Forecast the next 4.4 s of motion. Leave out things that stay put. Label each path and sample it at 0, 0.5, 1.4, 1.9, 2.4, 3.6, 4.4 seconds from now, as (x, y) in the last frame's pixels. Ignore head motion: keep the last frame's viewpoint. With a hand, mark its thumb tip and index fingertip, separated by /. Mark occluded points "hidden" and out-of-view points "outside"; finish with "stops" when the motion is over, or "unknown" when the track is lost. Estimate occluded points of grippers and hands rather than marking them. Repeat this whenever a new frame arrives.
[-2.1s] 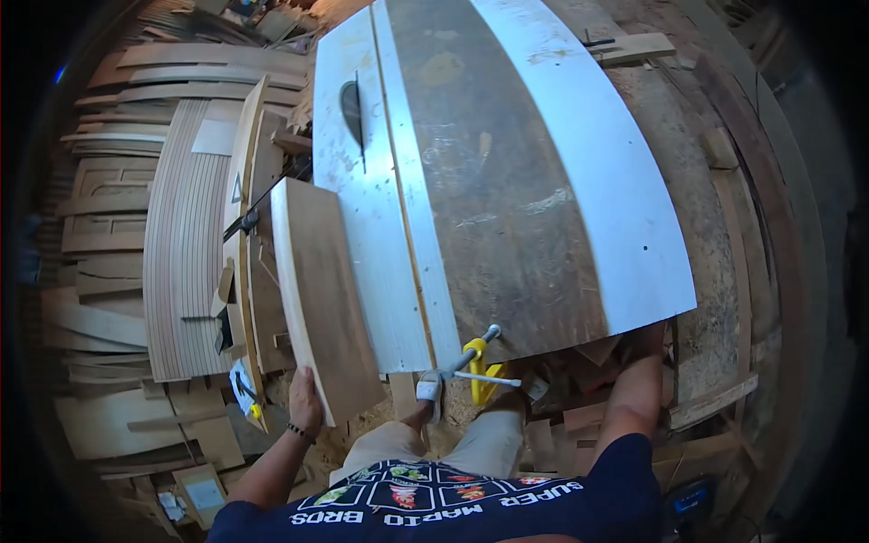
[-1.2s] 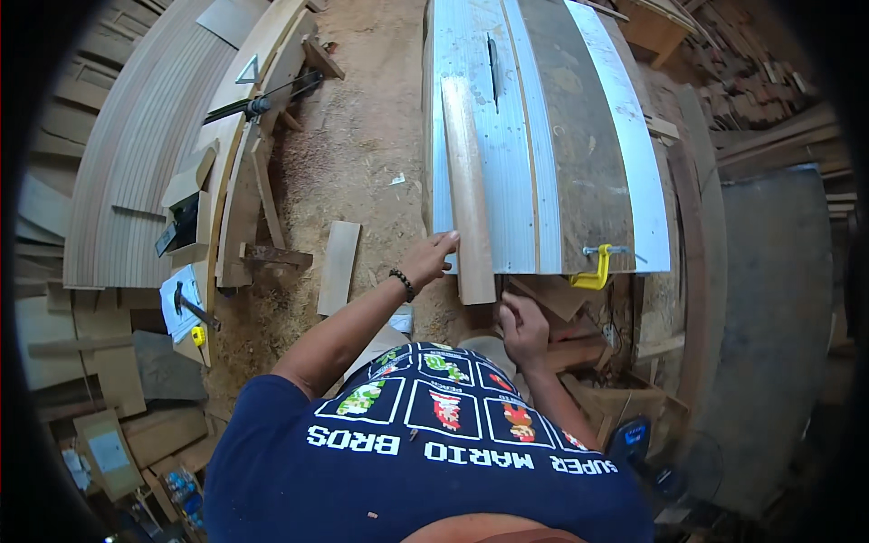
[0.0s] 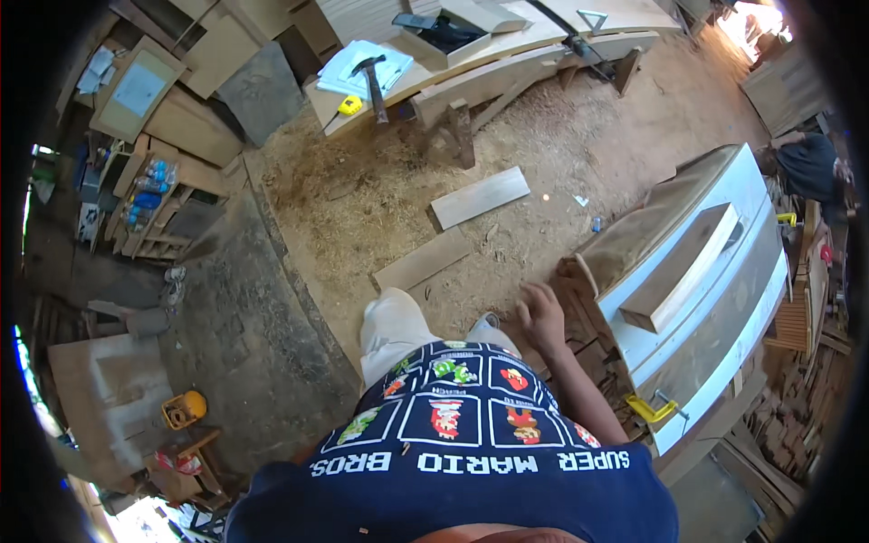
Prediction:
blue plastic tool case: hidden (88, 152) (88, 152) (88, 152) (92, 146) (74, 205) (68, 211)
left hand: (373, 370)/(370, 373) (298, 371)/(302, 374) (261, 337)/(263, 343) (196, 329)/(200, 330) (184, 301)/(187, 305) (84, 205)/(75, 208) (75, 177)/(72, 173)
right hand: (524, 306)/(531, 288) (393, 284)/(399, 273) (175, 206)/(177, 207) (98, 177)/(99, 181) (95, 131)/(96, 131) (85, 190)/(82, 190) (98, 163)/(100, 163)

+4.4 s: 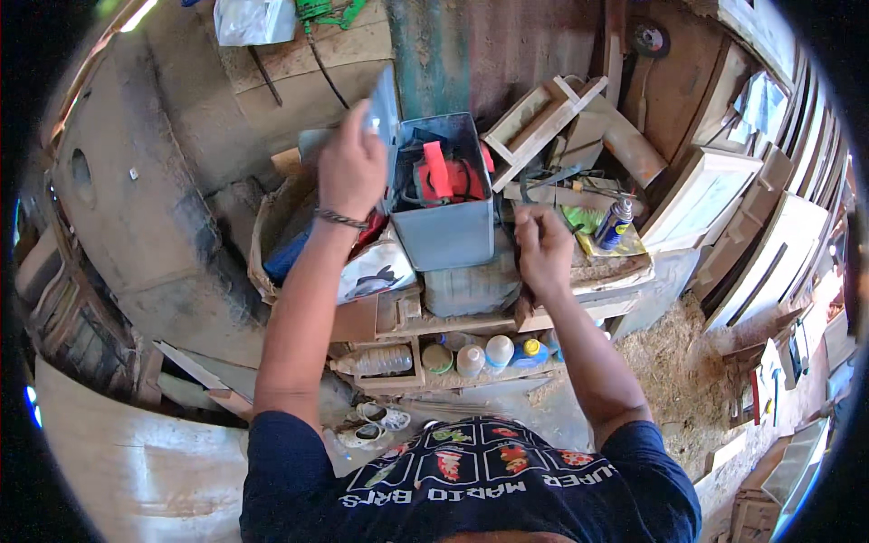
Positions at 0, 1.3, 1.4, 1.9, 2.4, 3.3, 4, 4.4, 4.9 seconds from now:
gray metal box lid: (383, 129) (430, 105) (426, 123) (353, 131) (348, 125) (346, 169) stops
black planer guide piece: hidden hidden hidden (438, 102) (399, 111) (326, 137) (420, 173) hidden hidden
red corded electric planer: (443, 176) (443, 176) (443, 176) (443, 176) (443, 176) (459, 155) (523, 68) (667, 312) (635, 492)
left hand: (371, 130)/(366, 103) (460, 173)/(462, 182) (451, 161)/(453, 155) (403, 175)/(373, 157) (393, 132)/(377, 137) (331, 150)/(349, 160) (412, 132)/(394, 131) (309, 163)/(280, 148) (617, 428)/(651, 392)
right hand: (525, 216)/(520, 218) (447, 123)/(444, 120) (425, 125)/(418, 122) (445, 90)/(451, 90) (414, 115)/(433, 112) (456, 108)/(451, 116) (577, 12)/(549, 8) (720, 321)/(712, 289) (645, 501)/(670, 467)

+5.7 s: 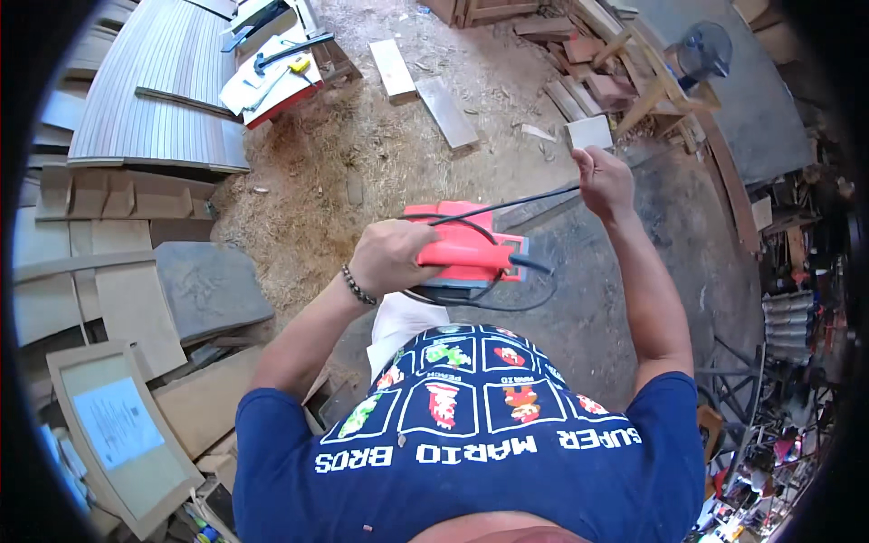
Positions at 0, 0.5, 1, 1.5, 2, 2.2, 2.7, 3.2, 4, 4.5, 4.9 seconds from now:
red corded electric planer: (462, 248) (495, 125) (534, 19) outside outside outside outside outside outside outside outside
left hand: (440, 263)/(438, 237) (483, 129)/(489, 110) (543, 2)/outside outside outside outside outside outside outside outside outside
right hand: (577, 145)/(580, 154) (483, 56)/(488, 67) (559, 76)/(534, 84) outside outside outside outside outside outside outside outside

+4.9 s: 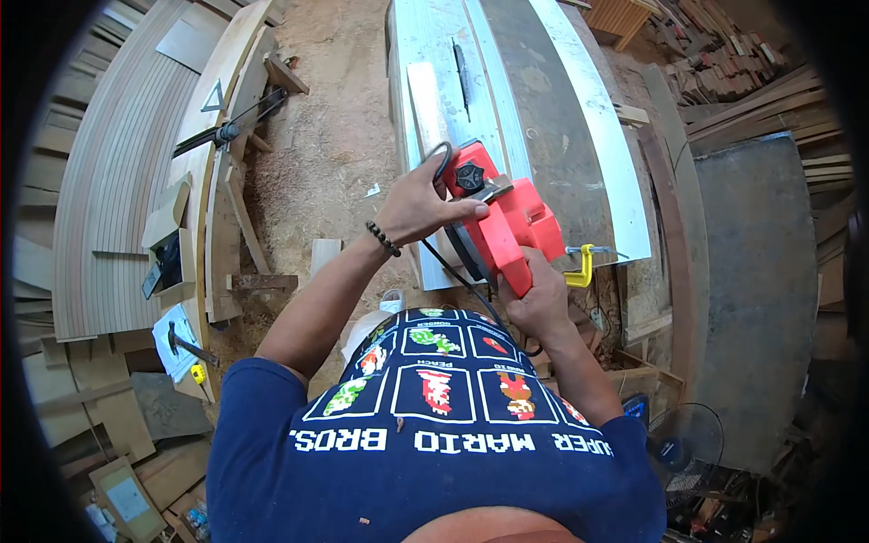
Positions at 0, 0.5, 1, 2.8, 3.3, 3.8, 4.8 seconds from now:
thick wooden plank: (432, 152) (432, 152) (432, 152) (432, 152) (435, 139) (431, 132) (424, 135)
red corded electric planer: (497, 220) (505, 213) (558, 154) (571, 164) stops
left hand: (483, 209)/(452, 149) (427, 155)/(417, 149) (173, 240)/(178, 241) (616, 109)/(616, 106) (462, 140)/(473, 126) (460, 143)/(471, 126) (454, 144)/(468, 130)
right hand: (503, 273)/(513, 251) (514, 252)/(525, 232) (562, 137)/(568, 141) outside (552, 53)/(553, 52) (569, 58)/(566, 57) (545, 51)/(546, 44)

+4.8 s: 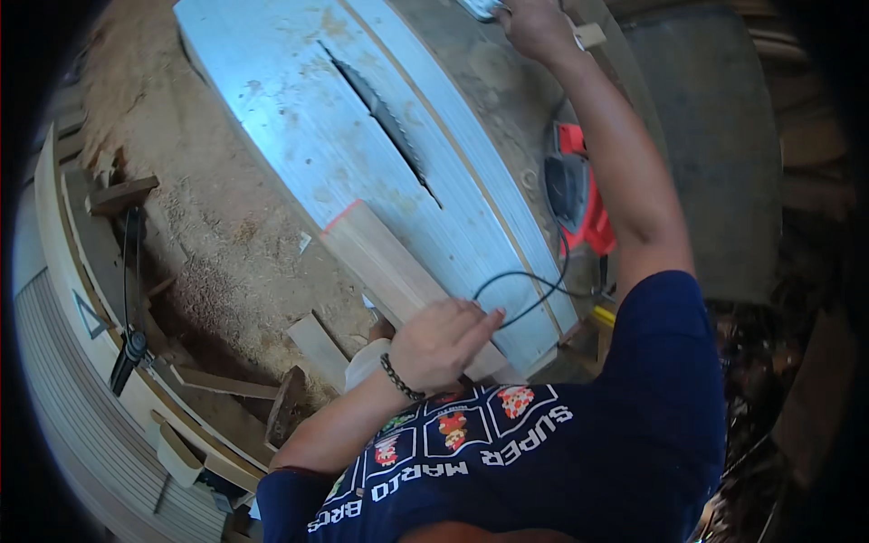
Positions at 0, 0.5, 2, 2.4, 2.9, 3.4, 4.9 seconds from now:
thick wooden plank: (411, 296) (432, 320) (445, 297) (445, 297) (438, 285) (437, 279) (440, 225)
red corded electric planer: (576, 193) (576, 193) (616, 403) (569, 436) (553, 436) (550, 433) (499, 379)
left hand: (487, 335)/(502, 313) (523, 323)/(522, 289) (409, 337)/(383, 309) (477, 377)/(459, 343) (473, 373)/(460, 343) (468, 373)/(460, 341) (342, 209)/(335, 162)
right hand: (505, 18)/(500, 0) (602, 275)/(615, 258) (631, 403)/(629, 392) (581, 440)/(581, 427) (564, 443)/(567, 421) (561, 433)/(565, 419) (517, 373)/(523, 358)

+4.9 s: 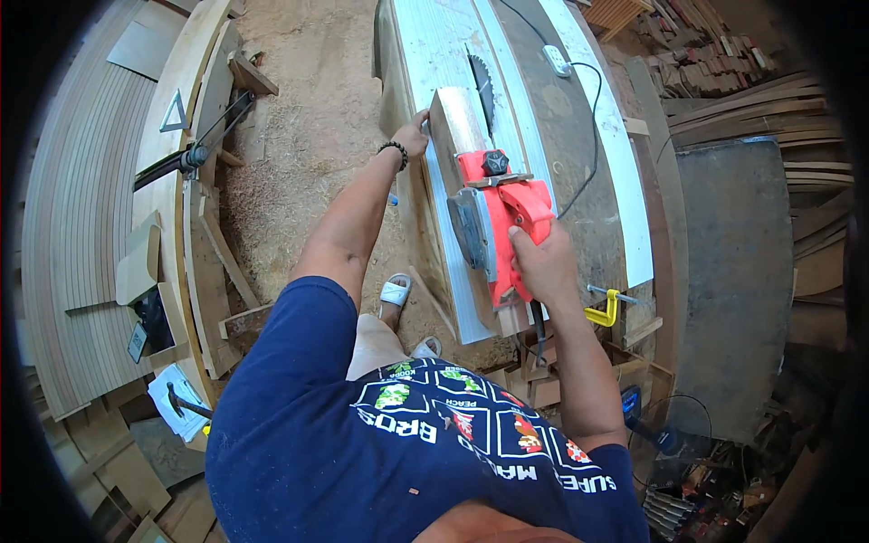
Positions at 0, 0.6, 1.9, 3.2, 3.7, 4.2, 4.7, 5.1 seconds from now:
thick wooden plank: (478, 197) (488, 226) (480, 209) (460, 175) (461, 166) (468, 184) (472, 195) (484, 214)
red corded electric planer: (500, 224) (478, 147) (585, 305) (526, 343) (524, 317) (515, 280) (501, 218) (483, 164)
left hand: (422, 138)/(432, 109) (427, 142)/(435, 110) (471, 282)/(497, 253) (417, 98)/(422, 86) (417, 105)/(425, 89) (419, 106)/(431, 93) (421, 118)/(435, 98) (425, 119)/(431, 100)
right hand: (515, 227)/(522, 228) (492, 134)/(499, 138) (605, 316)/(605, 316) (538, 374)/(543, 356) (535, 348)/(541, 331) (531, 298)/(535, 288) (519, 219)/(525, 223) (500, 149)/(507, 159)

